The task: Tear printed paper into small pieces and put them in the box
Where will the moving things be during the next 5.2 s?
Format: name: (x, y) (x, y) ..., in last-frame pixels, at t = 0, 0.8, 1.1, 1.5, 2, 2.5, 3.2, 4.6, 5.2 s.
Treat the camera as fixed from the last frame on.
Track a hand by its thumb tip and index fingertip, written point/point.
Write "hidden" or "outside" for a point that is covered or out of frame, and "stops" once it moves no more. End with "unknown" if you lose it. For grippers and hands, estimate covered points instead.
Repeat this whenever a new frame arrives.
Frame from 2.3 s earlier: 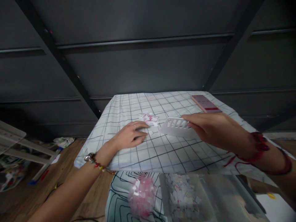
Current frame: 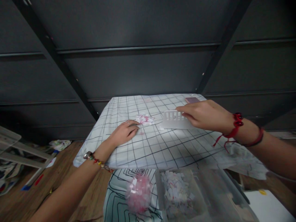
white slotted plastic scraper: (175, 120) (177, 123) (183, 135) (190, 145) (200, 147) (161, 128) (153, 132) (170, 119) (177, 113)
left hand: (137, 130)/(140, 131) (144, 144)/(151, 136) (154, 151)/(159, 131) (159, 157)/(164, 134) (146, 148)/(148, 127) (134, 140)/(132, 125) (129, 135)/(130, 124) (133, 132)/(134, 127) (147, 111)/(148, 104)
right hand: (185, 113)/(177, 112) (193, 116)/(182, 118) (206, 126)/(194, 129) (217, 141)/(200, 142) (228, 145)/(208, 142) (176, 128)/(167, 125) (166, 124)/(158, 128) (180, 116)/(172, 114) (177, 102)/(177, 103)

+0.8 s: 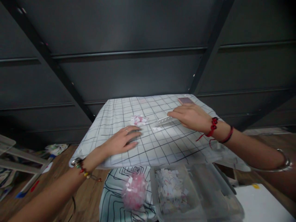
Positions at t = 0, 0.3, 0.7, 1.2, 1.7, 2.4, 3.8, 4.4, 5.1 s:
white slotted plastic scraper: (166, 121) (172, 132) (177, 141) (185, 142) (152, 127) (145, 131) (160, 118) (170, 113) (169, 116)
left hand: (137, 142)/(143, 135) (147, 149)/(150, 130) (152, 154)/(155, 133) (139, 147)/(141, 127) (129, 140)/(126, 126) (123, 135)/(124, 125) (127, 133)/(129, 127) (140, 112)/(141, 105) (138, 111)/(138, 105)
right hand: (180, 115)/(171, 117) (191, 124)/(181, 126) (199, 136)/(186, 138) (207, 139)/(192, 138) (164, 126)/(158, 125) (156, 123)/(149, 127) (169, 115)/(162, 114) (169, 102)/(169, 103) (172, 108)/(173, 104)

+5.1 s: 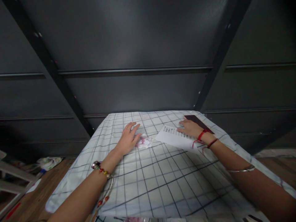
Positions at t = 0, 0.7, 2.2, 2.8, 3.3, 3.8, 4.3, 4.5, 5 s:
white slotted plastic scraper: (176, 138) (177, 135) (163, 133) (165, 135) (168, 136) stops
left hand: (140, 133)/(141, 125) (136, 132)/(135, 125) (131, 137)/(129, 131) stops
right hand: (179, 129)/(180, 123) (177, 125)/(178, 125) (175, 123)/(167, 126) (175, 123)/(169, 126) stops

